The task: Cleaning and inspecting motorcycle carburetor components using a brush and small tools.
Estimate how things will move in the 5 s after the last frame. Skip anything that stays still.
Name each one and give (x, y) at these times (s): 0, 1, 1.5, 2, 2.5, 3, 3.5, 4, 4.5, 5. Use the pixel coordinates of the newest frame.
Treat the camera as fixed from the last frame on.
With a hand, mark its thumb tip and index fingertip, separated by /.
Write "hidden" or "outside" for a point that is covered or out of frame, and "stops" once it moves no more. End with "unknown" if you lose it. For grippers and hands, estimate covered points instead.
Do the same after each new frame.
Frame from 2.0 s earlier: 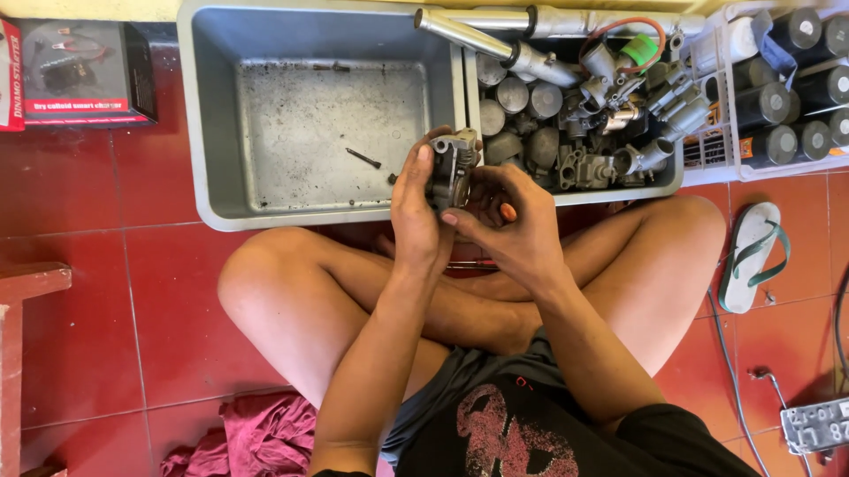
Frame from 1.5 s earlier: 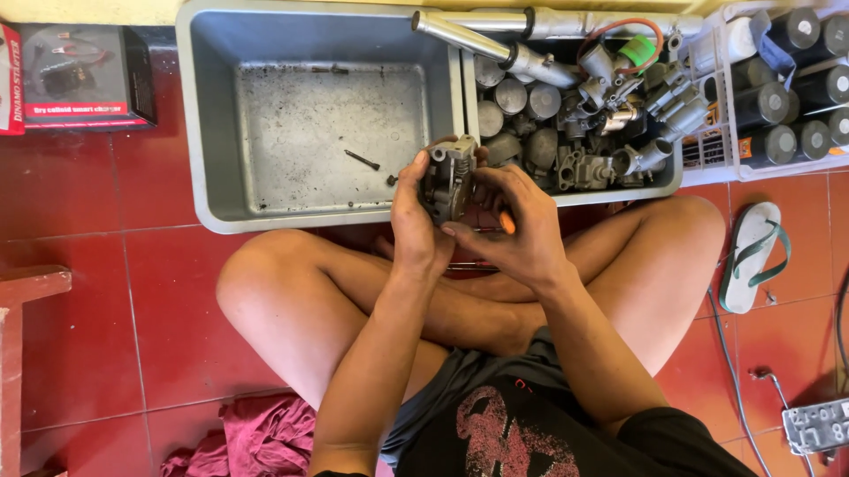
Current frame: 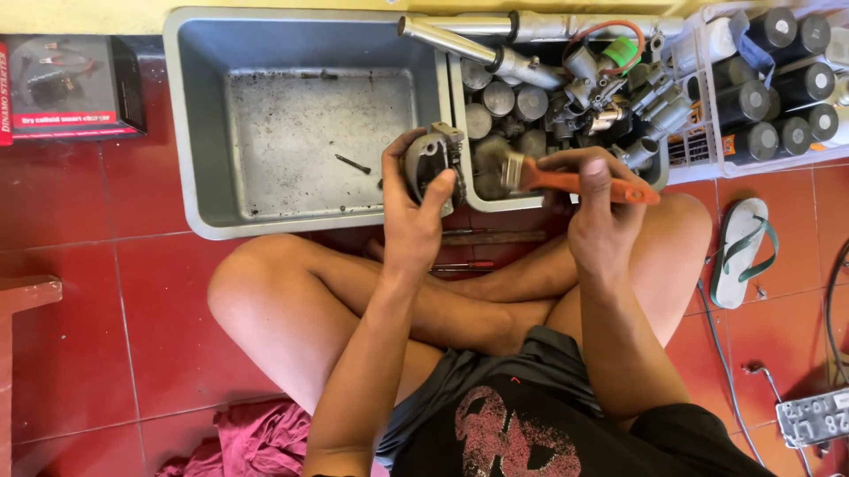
grey metal carburetor part: (434, 166) (476, 184) (435, 168) (435, 173) (459, 182) (449, 178) (458, 177) (448, 171) (432, 174) (437, 172)
orange-handled paintbrush: (557, 179) (510, 148) (485, 209) (485, 195) (505, 197) (506, 193) (544, 153) (562, 177) (520, 232) (558, 203)
left hand: (455, 171)/(420, 132) (492, 219)/(466, 149) (402, 158)/(417, 133) (414, 164)/(417, 137) (443, 173)/(452, 151) (441, 163)/(450, 138) (459, 176)/(460, 145) (481, 182)/(472, 152) (459, 185)/(425, 157) (391, 154)/(434, 128)
right hand: (600, 152)/(548, 161) (492, 158)/(494, 139) (472, 209)/(461, 198) (473, 189)/(459, 188) (486, 188)/(471, 199) (497, 189)/(482, 189) (529, 164)/(527, 154) (566, 185)/(568, 169) (504, 255)/(503, 250) (542, 208)/(542, 214)

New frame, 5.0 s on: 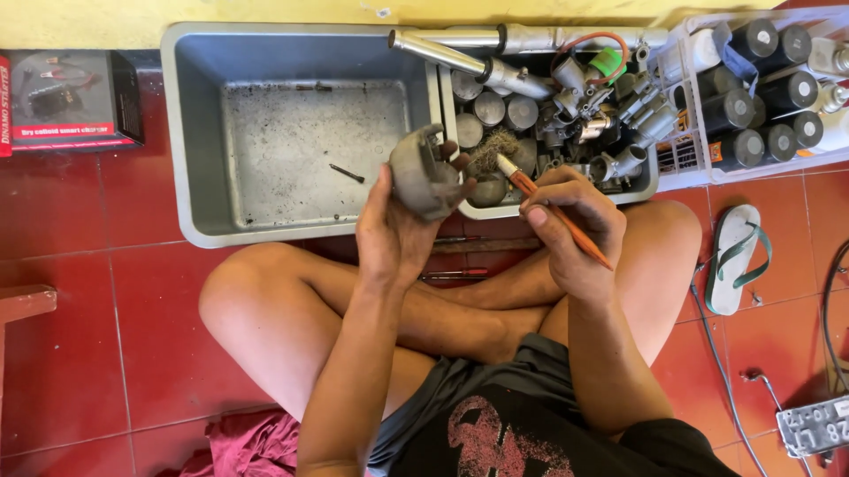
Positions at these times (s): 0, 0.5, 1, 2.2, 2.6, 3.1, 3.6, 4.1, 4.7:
grey metal carburetor part: (426, 174) (427, 197) (427, 200) (427, 193) (452, 208) (289, 163) (202, 194) (199, 198) (211, 194)
orange-handled paintbrush: (544, 201) (511, 219) (497, 239) (500, 212) (494, 211) (515, 208) (361, 176) (308, 148) (299, 140)
long dark bolt: (313, 87) (313, 87) (313, 87) (313, 87) (313, 87) (313, 87) (313, 87) (273, 113) hidden
left hand: (380, 157)/(423, 132) (390, 181)/(409, 136) (406, 182)/(415, 143) (381, 150)/(424, 152) (433, 174)/(455, 186) (276, 156)/(280, 143) (183, 196)/(189, 172) (177, 199)/(182, 178) (193, 191)/(196, 173)
right hand: (529, 207)/(529, 213) (488, 240)/(494, 207) (482, 255)/(477, 257) (483, 211)/(481, 195) (464, 215)/(464, 212) (503, 196)/(480, 193) (383, 170)/(379, 162) (287, 154)/(292, 131) (308, 139)/(299, 132)

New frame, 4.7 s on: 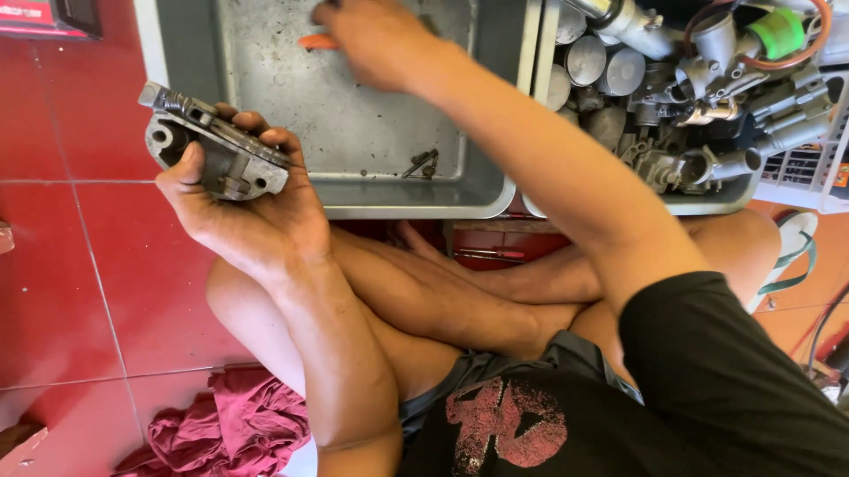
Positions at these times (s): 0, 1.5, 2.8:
grey metal carburetor part: (215, 144) (307, 184) (378, 157)
orange-handled paintbrush: (332, 41) (418, 144) (753, 145)
left hand: (190, 150)/(192, 112) (247, 182)/(330, 111) (470, 76)/(491, 39)
right hand: (345, 42)/(332, 28) (393, 169)/(378, 138) (722, 135)/(717, 123)

